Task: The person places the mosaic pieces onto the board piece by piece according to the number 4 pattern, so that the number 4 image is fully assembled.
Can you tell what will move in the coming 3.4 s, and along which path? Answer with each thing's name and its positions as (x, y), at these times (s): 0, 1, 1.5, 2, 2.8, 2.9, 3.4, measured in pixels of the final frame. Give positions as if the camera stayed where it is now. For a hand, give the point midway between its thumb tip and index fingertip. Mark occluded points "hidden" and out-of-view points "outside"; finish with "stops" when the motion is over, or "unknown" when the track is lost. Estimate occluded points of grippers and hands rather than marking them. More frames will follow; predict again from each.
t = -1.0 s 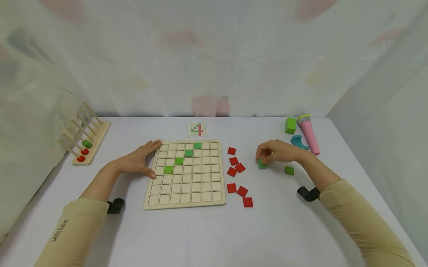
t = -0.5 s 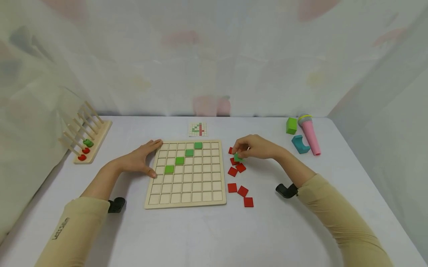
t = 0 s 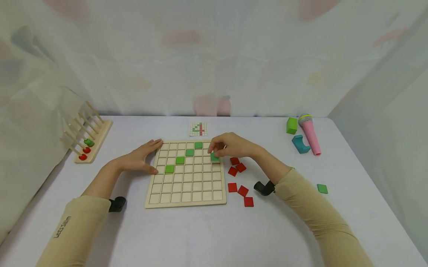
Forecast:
green square mosaic tile: (215, 157) (175, 162) (168, 173) (168, 176) stops
right hand: (207, 155) (167, 160) (162, 172) (162, 174) (162, 177) (162, 177) (167, 163)

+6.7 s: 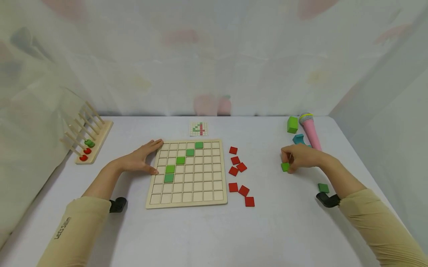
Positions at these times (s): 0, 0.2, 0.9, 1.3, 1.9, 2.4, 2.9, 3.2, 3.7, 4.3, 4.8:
lime green square mosaic tile: (286, 167) (282, 166) (250, 158) (227, 156) (202, 157) (187, 162) (179, 168) (178, 171) (179, 175) stops
right hand: (285, 168) (281, 166) (246, 157) (222, 155) (195, 156) (179, 161) (172, 166) (171, 169) (173, 173) (174, 176) (182, 167)

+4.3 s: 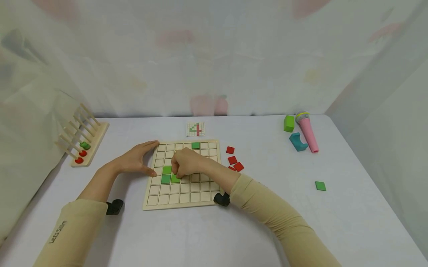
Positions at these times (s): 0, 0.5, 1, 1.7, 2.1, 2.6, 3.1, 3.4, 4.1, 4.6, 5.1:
green square mosaic tile: (320, 185) (320, 185) (320, 185) (320, 185) (320, 185) (320, 185) (319, 186) (317, 184) (293, 172) (258, 159) (226, 157)
right hand: (170, 177) (179, 168) (225, 161) (288, 169) (307, 179) (319, 186) (317, 187) (315, 186) (292, 171) (254, 159) (220, 158)

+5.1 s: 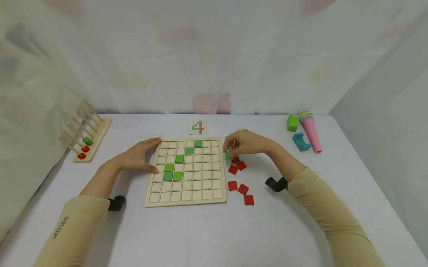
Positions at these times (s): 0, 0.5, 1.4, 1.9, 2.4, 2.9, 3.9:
green square mosaic tile: (229, 156) (204, 165) (188, 175) stops
right hand: (223, 156) (196, 163) (181, 173) (181, 175) (181, 173) (197, 151) (230, 147)

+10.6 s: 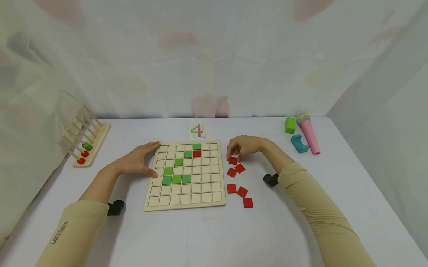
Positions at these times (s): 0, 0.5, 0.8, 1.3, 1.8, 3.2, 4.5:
red square mosaic tile: (233, 160) (232, 155) (231, 154) (219, 152) (205, 154) (196, 161) (196, 161)
right hand: (229, 161) (229, 156) (226, 152) (213, 150) (198, 152) (191, 159) (224, 167)

